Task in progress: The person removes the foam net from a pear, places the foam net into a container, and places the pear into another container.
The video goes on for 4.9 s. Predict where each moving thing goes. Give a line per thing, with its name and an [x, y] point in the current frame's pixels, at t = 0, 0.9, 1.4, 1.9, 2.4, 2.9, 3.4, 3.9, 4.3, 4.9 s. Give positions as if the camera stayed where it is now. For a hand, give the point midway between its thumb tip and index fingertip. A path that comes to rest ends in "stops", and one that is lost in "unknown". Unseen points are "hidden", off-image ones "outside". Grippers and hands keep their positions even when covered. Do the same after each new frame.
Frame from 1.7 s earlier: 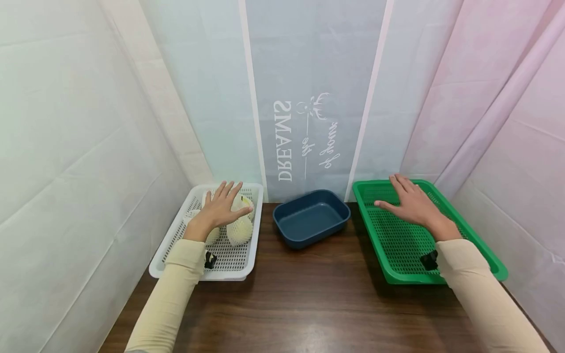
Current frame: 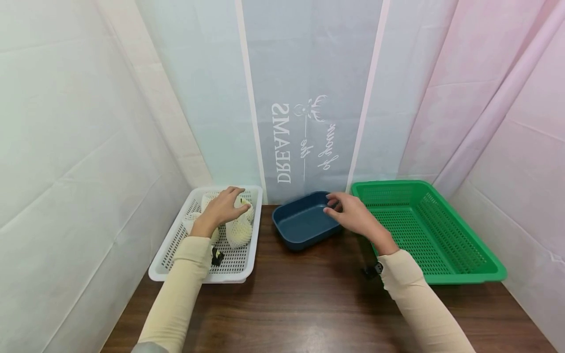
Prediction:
right hand: [330, 205] [293, 219] [280, 222] [272, 226] [266, 231] [260, 236] stops

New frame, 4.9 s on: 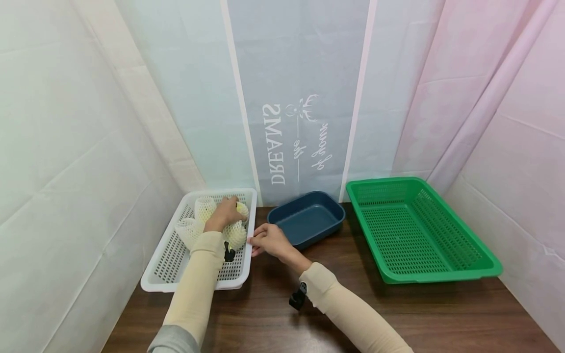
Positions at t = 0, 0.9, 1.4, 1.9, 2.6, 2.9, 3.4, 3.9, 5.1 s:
yellow pear: [239, 210] [238, 206] [236, 203] [237, 200] [240, 197] [242, 196] [248, 196] [255, 199] [272, 204]
white foam net: [240, 212] [239, 209] [237, 206] [238, 203] [241, 200] [243, 199] [249, 199] [256, 202] [273, 207]
left hand: [245, 210] [244, 205] [243, 202] [244, 198] [247, 194] [249, 194] [254, 195] [262, 197] [280, 205]
right hand: [252, 240] [253, 241] [253, 240] [252, 240] [253, 240] [256, 233] [266, 222] [275, 212] [281, 206]

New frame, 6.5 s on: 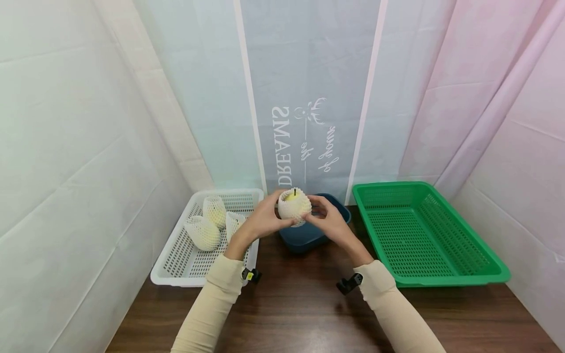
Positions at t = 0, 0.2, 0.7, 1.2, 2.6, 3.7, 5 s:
yellow pear: [294, 205] [296, 206] [301, 211] [305, 218] [312, 253] [312, 263] [311, 265]
white foam net: [294, 209] [296, 210] [301, 215] [305, 222] [312, 258] [312, 268] [311, 270]
left hand: [298, 207] [301, 208] [305, 213] [309, 221] [317, 257] [318, 266] [317, 267]
right hand: [308, 206] [310, 207] [315, 212] [319, 220] [323, 256] [321, 266] [316, 252]

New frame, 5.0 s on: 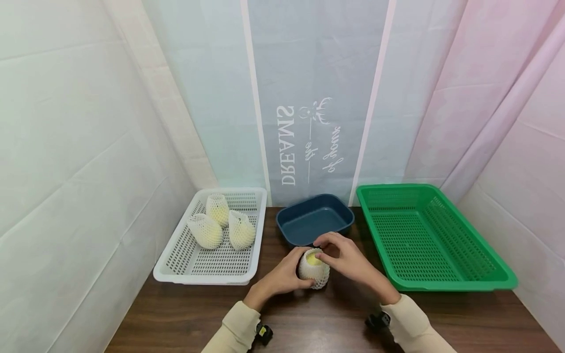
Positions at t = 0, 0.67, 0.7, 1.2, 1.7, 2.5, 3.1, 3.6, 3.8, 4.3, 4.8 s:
left hand: [320, 269] [320, 269] [320, 269] [320, 268] [316, 268] [310, 271] [309, 275] [309, 275] [309, 273] [308, 271] [308, 267]
right hand: [319, 253] [311, 262] [311, 263] [317, 263] [317, 268] [320, 267] [319, 269] [319, 269] [318, 267] [315, 263] [316, 257]

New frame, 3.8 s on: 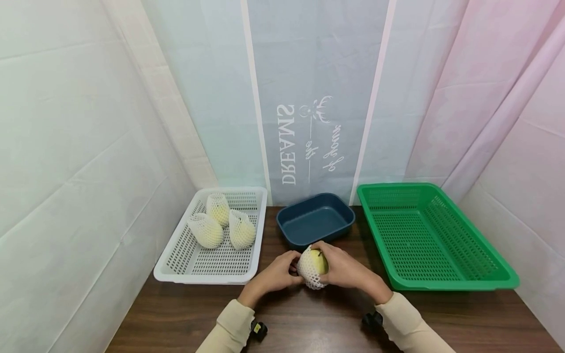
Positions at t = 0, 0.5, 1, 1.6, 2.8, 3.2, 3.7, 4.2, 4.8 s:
yellow pear: [315, 264] [315, 260] [316, 255] [316, 251] [321, 240] [323, 233] [326, 227] [331, 221] [338, 213]
white foam net: [310, 272] [309, 270] [309, 267] [309, 267] [311, 264] [311, 261] [311, 258] [310, 251] [312, 244]
left hand: [310, 273] [309, 270] [309, 266] [310, 267] [310, 267] [310, 265] [310, 262] [309, 258] [310, 253]
right hand: [318, 267] [316, 262] [316, 256] [317, 253] [321, 241] [324, 234] [327, 228] [333, 220] [339, 212]

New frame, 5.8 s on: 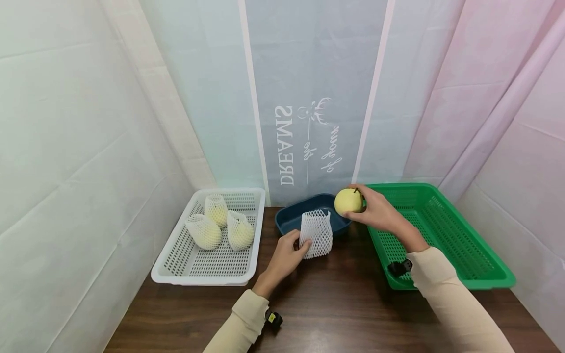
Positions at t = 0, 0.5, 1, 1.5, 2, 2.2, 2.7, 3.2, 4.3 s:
yellow pear: [349, 203] [356, 199] [363, 196] [371, 194] [380, 196] [382, 197] [382, 199] [382, 202] [377, 207]
white foam net: [316, 233] [318, 228] [321, 223] [323, 215] [326, 212] [326, 211] [325, 209] [325, 209] [326, 214]
left hand: [315, 244] [317, 236] [321, 231] [323, 223] [325, 219] [325, 217] [326, 216] [326, 214] [327, 222]
right hand: [351, 202] [359, 197] [366, 194] [376, 192] [384, 193] [386, 194] [388, 196] [388, 199] [382, 208]

